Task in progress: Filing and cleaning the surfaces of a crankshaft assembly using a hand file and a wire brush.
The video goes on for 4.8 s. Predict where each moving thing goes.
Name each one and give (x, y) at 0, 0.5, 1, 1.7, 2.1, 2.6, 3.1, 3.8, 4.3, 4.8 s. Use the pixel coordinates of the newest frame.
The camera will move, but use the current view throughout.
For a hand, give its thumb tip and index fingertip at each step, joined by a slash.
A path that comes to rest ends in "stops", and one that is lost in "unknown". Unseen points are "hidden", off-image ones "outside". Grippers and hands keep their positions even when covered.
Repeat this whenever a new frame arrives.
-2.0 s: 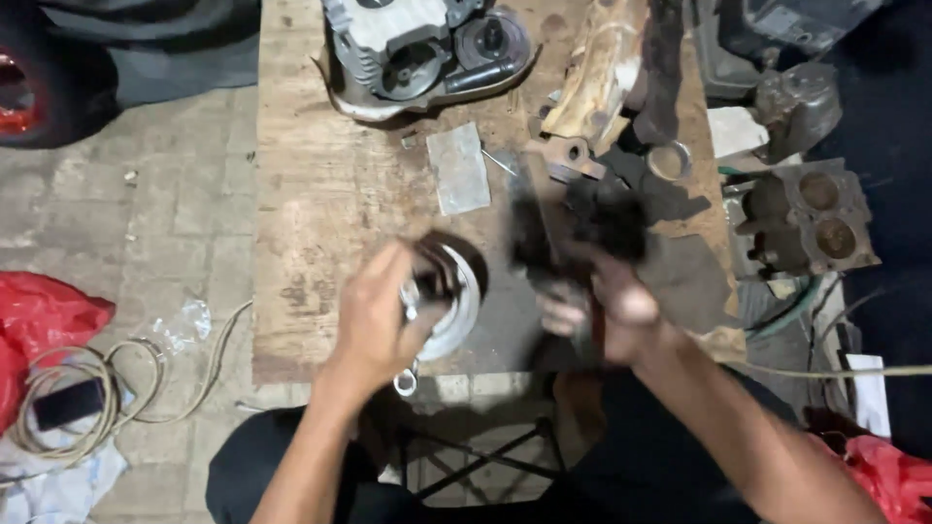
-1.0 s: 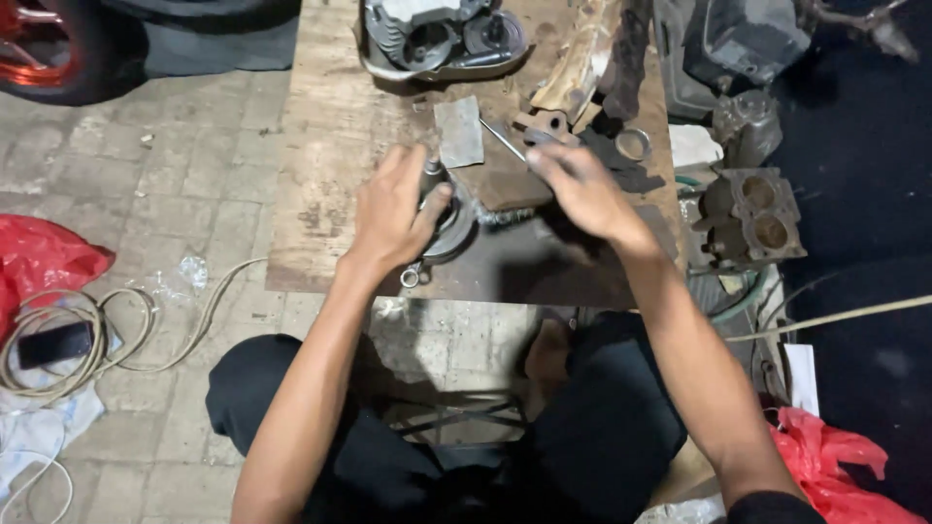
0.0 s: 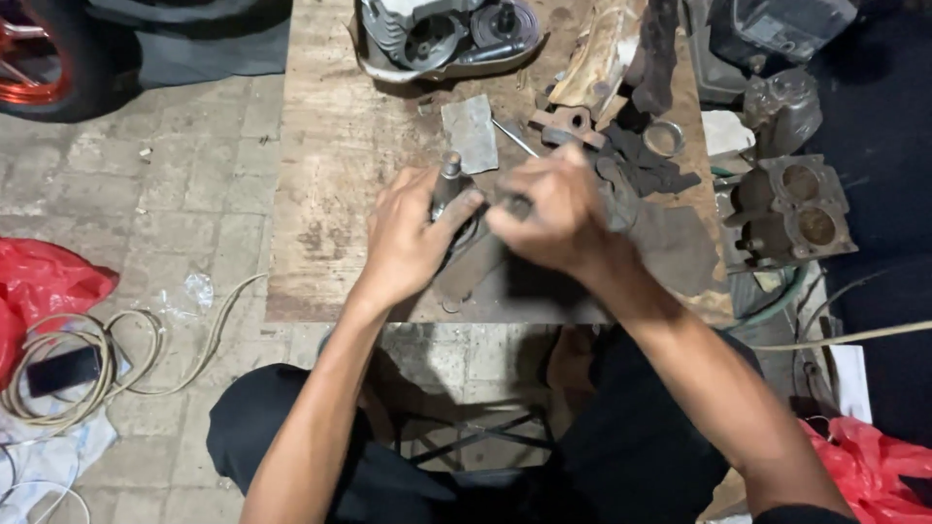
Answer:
metal crankshaft assembly: (453, 214) (451, 235) (459, 228) (457, 231) (466, 245) (443, 236) (465, 246) (484, 246) (451, 240) (434, 241)
wooden-handled wire brush: (485, 250) (527, 205) (490, 269) (504, 265) (531, 222) (484, 283) (528, 219) (548, 209) (514, 255) (504, 265)
left hand: (475, 198)/(460, 206) (472, 208)/(452, 195) (482, 213)/(461, 193) (473, 214)/(447, 180) (482, 236)/(460, 217) (458, 227)/(443, 205) (492, 221)/(463, 216) (512, 236)/(477, 218) (456, 230)/(464, 217) (478, 245)/(447, 226)
right hand: (491, 192)/(496, 185) (549, 162)/(553, 168) (510, 202)/(508, 200) (532, 206)/(534, 199) (548, 187)/(542, 186) (484, 240)/(477, 199) (533, 163)/(553, 172) (564, 164)/(560, 154) (517, 190)/(540, 210) (489, 199)/(527, 224)

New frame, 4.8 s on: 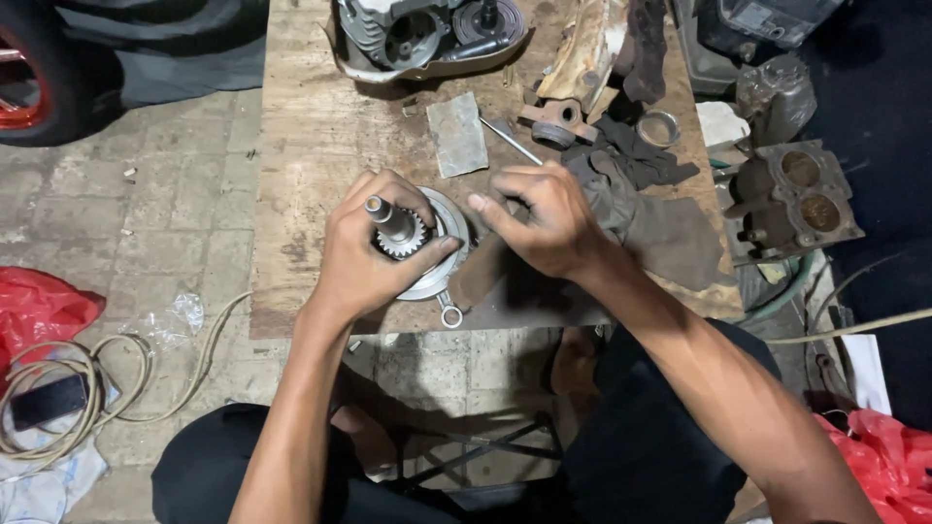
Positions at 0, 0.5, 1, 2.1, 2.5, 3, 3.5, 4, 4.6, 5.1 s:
metal crankshaft assembly: (414, 240) (404, 226) (396, 220) (417, 229) (434, 230) (426, 231) (429, 234) (425, 229) stops
wooden-handled wire brush: (488, 262) (482, 241) (480, 233) (519, 186) (516, 220) (461, 281) (501, 215) (461, 287) (473, 256) (473, 257)
left hand: (459, 243)/(427, 224) (458, 230)/(420, 216) (452, 221)/(409, 211) (448, 212)/(432, 219) (461, 206)/(429, 227) (457, 210)/(442, 225) (460, 215)/(440, 227) (455, 211)/(438, 227) stops
right hand: (468, 194)/(510, 218) (460, 194)/(504, 215) (457, 173)/(474, 208) (558, 161)/(535, 162) (531, 163)/(544, 170) (481, 214)/(477, 202) (516, 156)/(535, 168) (472, 209)/(473, 197) (504, 178)/(494, 180) (504, 174)/(514, 191)

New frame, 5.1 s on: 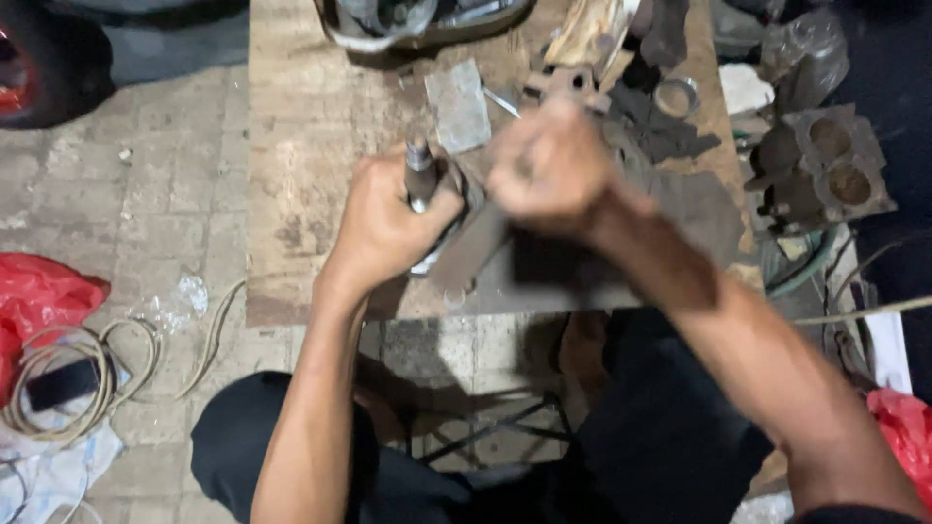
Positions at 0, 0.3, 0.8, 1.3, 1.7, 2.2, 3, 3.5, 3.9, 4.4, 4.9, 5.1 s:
metal crankshaft assembly: (430, 208) (433, 208) (431, 217) (428, 215) (436, 212) (439, 215) (456, 229) (432, 220) (419, 227) (402, 216) (407, 218) (412, 217)
wooden-handled wire brush: (475, 240) (470, 267) (503, 206) (491, 223) (578, 194) (618, 232) (512, 192) (497, 208) (501, 244) (486, 237) (488, 237) (459, 175)
left hand: (453, 194)/(431, 207) (458, 198)/(430, 217) (450, 192)/(439, 211) (455, 189)/(439, 211) (452, 181)/(431, 200) (455, 188)/(436, 202) (474, 210)/(460, 193) (443, 169)/(429, 187) (438, 218)/(417, 203) (402, 184)/(392, 188) (425, 186)/(407, 185) (429, 180)/(410, 180)
right hand: (507, 150)/(517, 169) (477, 179)/(477, 182) (516, 146)/(536, 160) (514, 168)/(521, 174) (638, 240)/(603, 154) (663, 271)/(650, 281) (515, 267)/(519, 202) (489, 270)/(510, 189) (512, 320)/(527, 228) (504, 292)/(500, 276) (505, 283)/(499, 235) (482, 224)/(495, 208)

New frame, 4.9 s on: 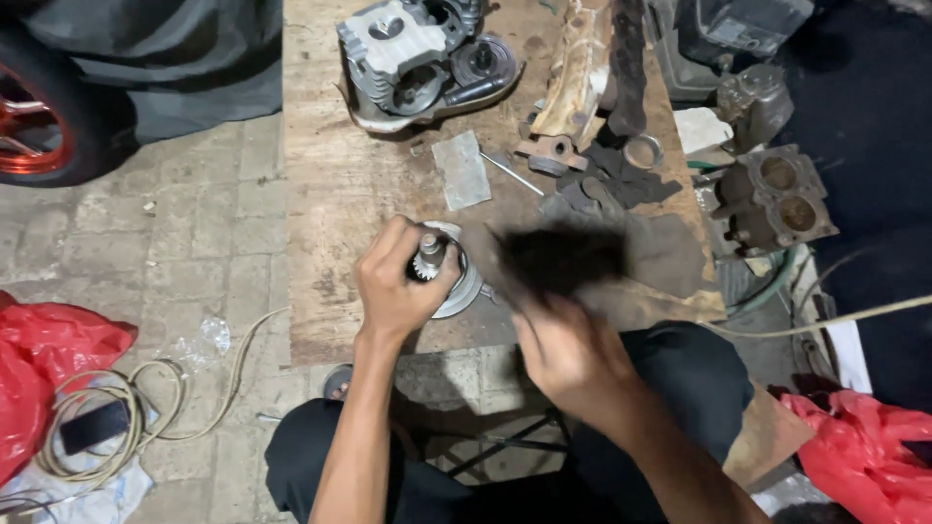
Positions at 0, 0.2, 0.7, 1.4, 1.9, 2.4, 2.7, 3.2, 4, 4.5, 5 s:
wooden-handled wire brush: (507, 284) (481, 236) (476, 235) (487, 262) (482, 230) (491, 262) (506, 284) (513, 287) (513, 276) (513, 244) (495, 259)
left hand: (453, 245)/(438, 244) (455, 238)/(439, 238) (440, 230)/(422, 243) (443, 244)/(434, 246) (454, 241)/(437, 252) (452, 247)/(445, 248) (448, 246)/(431, 241) (458, 246)/(446, 249) stops
right hand: (522, 320)/(516, 283) (501, 274)/(511, 261) (480, 280)/(470, 244) (497, 302)/(492, 270) (501, 277)/(499, 271) (515, 306)/(518, 293) (534, 341)/(525, 314) (527, 321)/(523, 320) (512, 318)/(518, 307) (522, 284)/(527, 254) (512, 303)/(504, 268)

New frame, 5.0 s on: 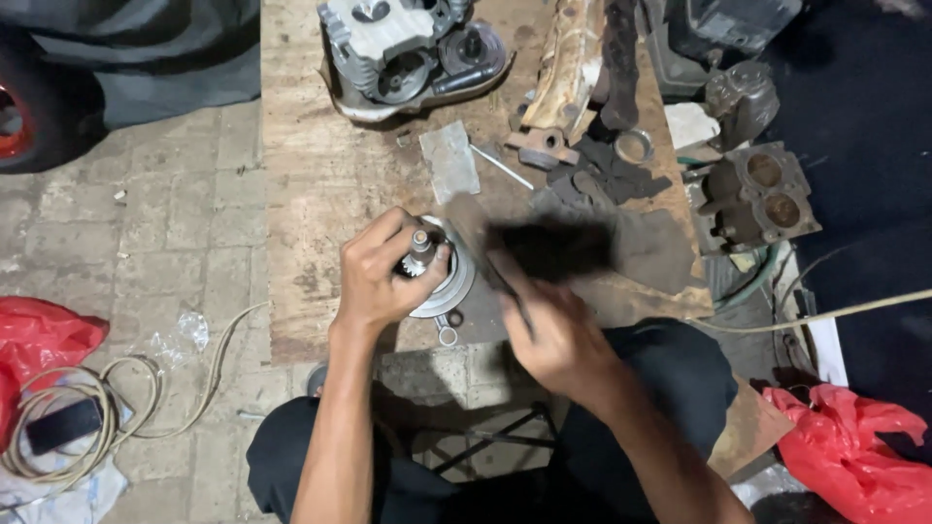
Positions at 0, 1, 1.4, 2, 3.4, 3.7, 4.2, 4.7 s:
metal crankshaft assembly: (430, 266) (430, 267) (434, 269) (437, 271) (439, 273) (438, 285) (445, 288) (443, 269)
wooden-handled wire brush: (486, 258) (515, 286) (504, 273) (507, 285) (519, 298) (478, 236) (482, 246) (520, 277)
left hand: (447, 243)/(433, 246) (447, 243)/(433, 244) (452, 246)/(440, 244) (453, 257)/(444, 243) (454, 259)/(446, 246) (458, 267)/(447, 259) (468, 279)/(453, 267) (448, 264)/(446, 239)
right hand: (504, 303)/(495, 266) (545, 332)/(536, 307) (512, 311)/(502, 268) (522, 337)/(513, 310) (540, 349)/(529, 300) (496, 287)/(501, 290) (494, 293)/(486, 263) (547, 337)/(544, 320)

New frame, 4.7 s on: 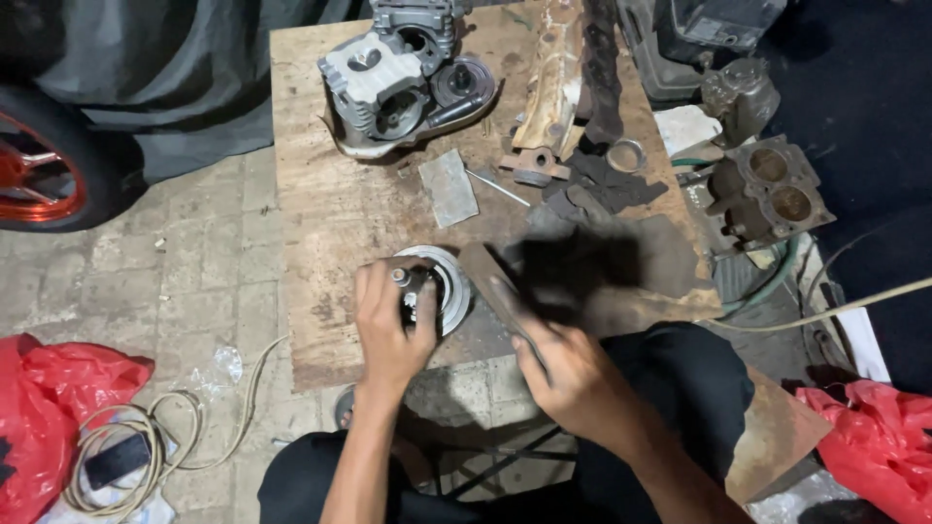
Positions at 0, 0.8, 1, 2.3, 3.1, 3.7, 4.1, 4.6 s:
wooden-handled wire brush: (499, 295) (471, 279) (475, 274) (470, 272) (466, 256) (499, 312) (494, 294) (467, 255)
left hand: (428, 288)/(425, 263) (450, 294)/(439, 287) (449, 285)/(438, 278) (454, 292)/(440, 275) (447, 284)/(438, 274) (442, 286)/(433, 274) (450, 286)/(442, 272) (459, 299)/(450, 282)
right hand: (530, 353)/(526, 336) (485, 323)/(476, 321) (487, 323)/(482, 313) (482, 319)/(474, 301) (470, 304)/(468, 288) (505, 358)/(497, 345) (502, 338)/(499, 317) (469, 301)/(465, 284)

